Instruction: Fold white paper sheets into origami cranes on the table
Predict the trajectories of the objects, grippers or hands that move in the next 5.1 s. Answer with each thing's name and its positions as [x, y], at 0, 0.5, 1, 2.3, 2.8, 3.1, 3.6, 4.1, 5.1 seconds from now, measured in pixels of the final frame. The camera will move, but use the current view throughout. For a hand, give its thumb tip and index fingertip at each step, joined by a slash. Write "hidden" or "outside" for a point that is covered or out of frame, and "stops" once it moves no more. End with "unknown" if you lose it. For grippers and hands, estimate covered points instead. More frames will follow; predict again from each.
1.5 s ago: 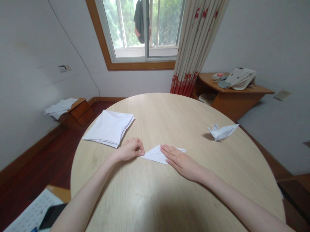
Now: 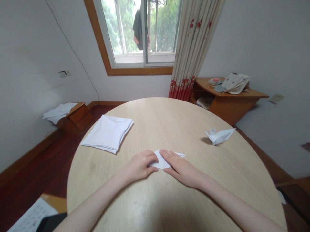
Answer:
left hand: [159, 168]/[159, 164] [161, 163]/[160, 165] [159, 160]/[160, 162] [158, 165]/[160, 163] [158, 164]/[164, 162] [161, 166]/[164, 163] [162, 165]/[160, 163] [159, 160]/[159, 159] [161, 168]/[158, 162]
right hand: [163, 169]/[158, 153] [166, 161]/[161, 157] [166, 159]/[165, 160] [173, 161]/[172, 160] [172, 161]/[164, 155] [170, 161]/[162, 155] [170, 165]/[163, 164] [171, 166]/[165, 167] [170, 163]/[161, 157]

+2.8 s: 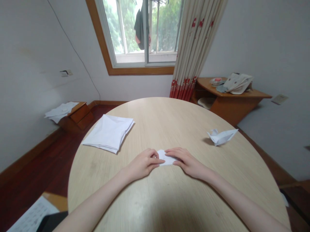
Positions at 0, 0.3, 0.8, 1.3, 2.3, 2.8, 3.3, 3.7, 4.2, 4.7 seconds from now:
partly folded white paper: [165, 158] [164, 158] [164, 160] [163, 162] [162, 165] [162, 164] [164, 163] [163, 161] stops
left hand: [159, 165]/[165, 163] [162, 167]/[164, 163] [163, 166]/[161, 163] [160, 161]/[160, 160] [162, 168]/[159, 163] [159, 162]/[160, 164] [165, 173]/[164, 167] [162, 164]/[161, 165] [161, 163]/[160, 163] [161, 162]/[160, 162]
right hand: [173, 161]/[165, 155] [171, 162]/[163, 156] [171, 165]/[164, 164] [172, 166]/[166, 168] [171, 163]/[162, 158] [168, 170]/[161, 159] [167, 167]/[161, 159] [168, 163]/[163, 162] [165, 160]/[165, 161] [166, 160]/[165, 162]

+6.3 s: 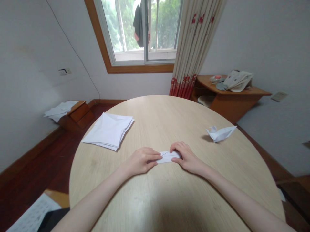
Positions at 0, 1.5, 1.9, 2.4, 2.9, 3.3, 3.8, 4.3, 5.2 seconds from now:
right hand: [172, 158]/[171, 154] [169, 157]/[162, 156] [172, 157]/[164, 156] [171, 157]/[163, 156] [167, 157]/[165, 157] [166, 156]/[166, 159] [168, 162]/[166, 164] [168, 162]/[165, 164] [170, 158]/[164, 157]

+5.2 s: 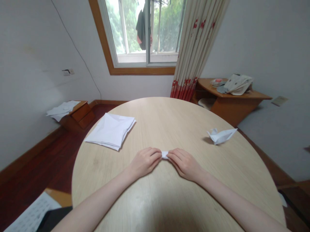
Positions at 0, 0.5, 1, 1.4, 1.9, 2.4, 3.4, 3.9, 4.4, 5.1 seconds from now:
partly folded white paper: [165, 155] [166, 158] [167, 160] [168, 161] [168, 162] [166, 161] [164, 160] [165, 156] [164, 153] [163, 151]
left hand: [161, 158]/[162, 157] [161, 157]/[161, 157] [165, 164]/[165, 161] [165, 164]/[168, 164] [166, 168]/[167, 167] [164, 164]/[165, 164] [154, 164]/[161, 162] [161, 159]/[165, 156] [158, 157]/[163, 151] [162, 163]/[164, 150]
right hand: [172, 159]/[165, 158] [172, 157]/[169, 158] [172, 155]/[170, 157] [170, 155]/[169, 159] [169, 157]/[165, 158] [168, 158]/[166, 159] [169, 165]/[166, 170] [172, 170]/[163, 162] [168, 169]/[162, 153] [166, 169]/[164, 149]

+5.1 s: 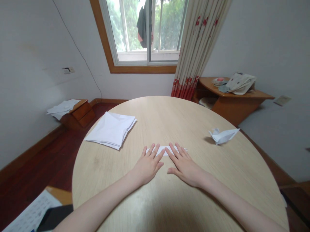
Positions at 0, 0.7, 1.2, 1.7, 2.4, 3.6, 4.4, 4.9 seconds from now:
partly folded white paper: [164, 151] [166, 151] [168, 159] [172, 165] [170, 167] [168, 169] stops
left hand: [163, 163]/[165, 150] [165, 165]/[163, 152] [170, 175]/[168, 165] [167, 170]/[172, 171] [162, 168]/[168, 160] [165, 161]/[165, 161] [163, 158]/[163, 158] [162, 159]/[163, 142]
right hand: [166, 168]/[164, 149] [170, 160]/[168, 146] [172, 154]/[166, 146] [173, 154]/[165, 151] [173, 161]/[163, 154] [169, 160]/[164, 160] [167, 158]/[165, 156] [168, 158]/[163, 147]

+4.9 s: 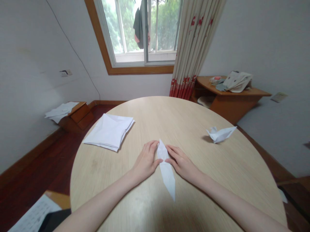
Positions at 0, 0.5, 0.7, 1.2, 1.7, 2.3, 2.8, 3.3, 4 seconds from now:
partly folded white paper: [166, 169] [166, 169] [167, 169] [167, 169] [167, 170] [167, 167] [172, 161] [169, 160] [172, 167]
left hand: [161, 159]/[161, 142] [161, 160]/[165, 152] [161, 161]/[163, 151] [163, 164]/[162, 151] [165, 164]/[161, 157] [164, 163]/[162, 158] [161, 158]/[161, 155] [160, 158]/[160, 145] [157, 160]/[162, 159]
right hand: [166, 158]/[162, 147] [166, 159]/[162, 148] [167, 159]/[162, 149] [168, 160]/[162, 152] [168, 162]/[162, 153] [167, 157]/[161, 156] [167, 157]/[163, 148] [165, 164]/[164, 150] [167, 158]/[166, 155]

